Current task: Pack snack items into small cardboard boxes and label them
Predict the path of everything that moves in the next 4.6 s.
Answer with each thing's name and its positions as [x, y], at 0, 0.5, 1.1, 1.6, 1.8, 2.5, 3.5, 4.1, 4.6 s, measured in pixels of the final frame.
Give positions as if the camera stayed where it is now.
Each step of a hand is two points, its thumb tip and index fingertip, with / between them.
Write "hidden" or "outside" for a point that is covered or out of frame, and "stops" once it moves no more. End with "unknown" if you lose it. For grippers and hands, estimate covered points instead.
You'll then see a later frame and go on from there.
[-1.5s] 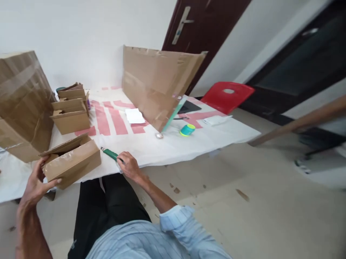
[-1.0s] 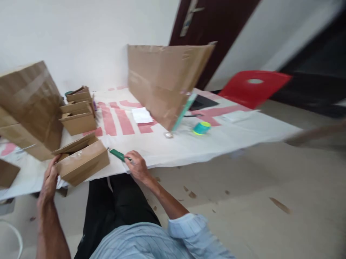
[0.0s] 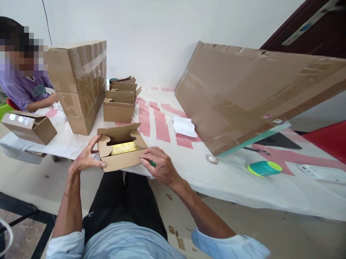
small open cardboard box: [122, 148] [123, 149] [124, 143] [122, 120] [122, 120] [122, 120] [122, 120] [119, 126] [120, 127]
yellow snack box: [124, 148] [122, 148] [130, 112] [137, 144] [129, 155] [124, 162] [138, 162] [138, 141] [171, 115]
left hand: [106, 164]/[102, 135] [103, 164]/[101, 134] [108, 152]/[101, 125] [110, 141]/[107, 128] [120, 146]/[113, 131] [116, 157]/[112, 152] [120, 159]/[118, 145] [108, 136]/[101, 132] unknown
right hand: [141, 158]/[138, 161] [127, 149]/[122, 144] [151, 112]/[143, 102] [146, 129]/[140, 128] [141, 136]/[136, 132] [137, 158]/[131, 154] [151, 168]/[149, 157] [147, 148]/[149, 138] [174, 128]/[178, 121]

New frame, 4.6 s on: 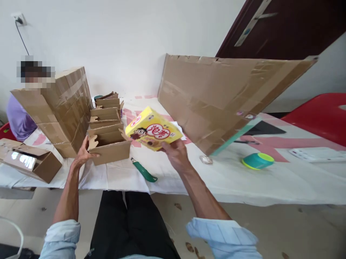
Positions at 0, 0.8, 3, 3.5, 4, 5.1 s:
small open cardboard box: [108, 148] [108, 152] hidden [106, 112] stops
yellow snack box: [153, 130] [114, 130] hidden hidden hidden hidden
right hand: [158, 143]/[161, 134] [121, 136]/[122, 130] [143, 152]/[139, 151] [142, 152]/[138, 153] [140, 159]/[139, 160] [145, 174]/[143, 169]

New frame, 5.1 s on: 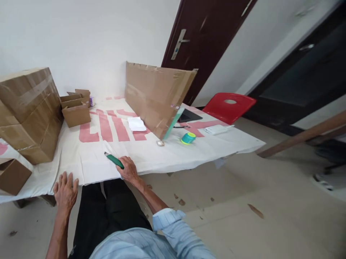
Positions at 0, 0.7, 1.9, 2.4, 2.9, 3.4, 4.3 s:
green utility knife: [115, 160] [99, 155] stops
white label sheet: [137, 124] [137, 122] [121, 159] [124, 174] [118, 164] [125, 178] [125, 175]
left hand: [74, 180]/[72, 174] [101, 167]/[101, 159] [121, 162]/[124, 165] [121, 173]/[124, 176] [117, 165]/[120, 165] [111, 163]/[113, 166] [114, 167]/[113, 174]
right hand: [118, 166]/[117, 162] [138, 134]/[137, 127] [131, 176]/[121, 174] [134, 167]/[128, 169] [122, 175]/[119, 169] [131, 175]/[133, 180] [131, 161]/[127, 163]

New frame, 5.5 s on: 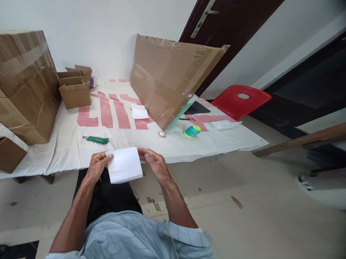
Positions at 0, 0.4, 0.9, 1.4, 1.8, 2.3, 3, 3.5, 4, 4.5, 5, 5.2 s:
white label sheet: [124, 165] [119, 180] [124, 182] [118, 180] [116, 176] [107, 172] stops
left hand: [114, 156]/[111, 163] [120, 164]/[118, 163] [113, 156]/[110, 161] [115, 158]/[110, 162] [101, 151]/[98, 155] stops
right hand: [142, 154]/[138, 155] [122, 167]/[132, 174] [124, 166]/[133, 174] [123, 169]/[130, 175] [129, 169]/[134, 174] [139, 159]/[138, 161] [152, 167]/[153, 172] [157, 164]/[158, 175] [155, 164]/[154, 165] [155, 163]/[158, 168] [158, 164]/[156, 164] [157, 165]/[158, 167]

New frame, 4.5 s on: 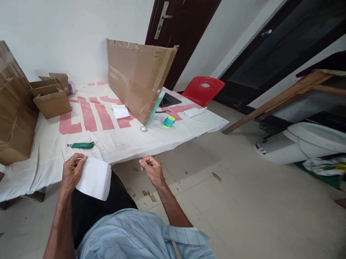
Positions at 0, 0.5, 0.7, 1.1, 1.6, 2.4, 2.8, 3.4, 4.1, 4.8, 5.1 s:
white label sheet: [94, 178] [95, 178] [96, 178] [97, 176] [98, 176] [101, 169] [104, 163] [105, 161] [105, 155] [124, 142] [126, 138]
creased white label sheet: [121, 111] [121, 111] [121, 111] [121, 111] [121, 111] [121, 111] [121, 112] [119, 128] [120, 120] stops
left hand: [87, 159]/[85, 161] [86, 158]/[85, 161] [87, 159]/[85, 161] [88, 158]/[85, 160] [87, 157]/[84, 159] [92, 153]/[89, 157] [96, 151]/[95, 157] [100, 150]/[99, 156] [102, 144]/[102, 148] [94, 154]/[93, 156] [94, 155]/[93, 157]
right hand: [139, 160]/[143, 165] [142, 160]/[141, 161] [141, 161]/[142, 163] [143, 159]/[143, 161] [148, 156]/[147, 160] [128, 127]/[124, 123] [125, 119]/[122, 121] [126, 132]/[124, 134] [106, 149]/[111, 155] [126, 142]/[125, 136] [123, 147]/[122, 139]

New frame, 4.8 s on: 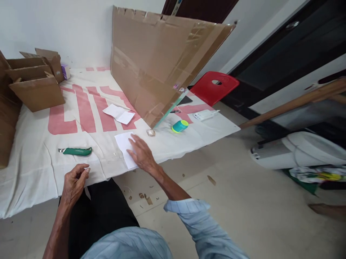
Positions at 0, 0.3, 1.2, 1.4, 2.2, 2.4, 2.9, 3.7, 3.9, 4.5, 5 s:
white label sheet: [127, 149] [129, 144] [132, 155] stops
left hand: [90, 169]/[89, 168] [90, 172]/[89, 171] [68, 196]/[71, 192] [59, 206]/[64, 202] unknown
right hand: [130, 149]/[128, 140] [125, 152]/[124, 142] [94, 169]/[90, 163] [96, 171]/[94, 169] [102, 163]/[98, 160] [102, 162]/[98, 158] [98, 193]/[92, 185] [103, 181]/[103, 183] [104, 181]/[103, 182] [100, 182]/[98, 184] [69, 189]/[68, 180]

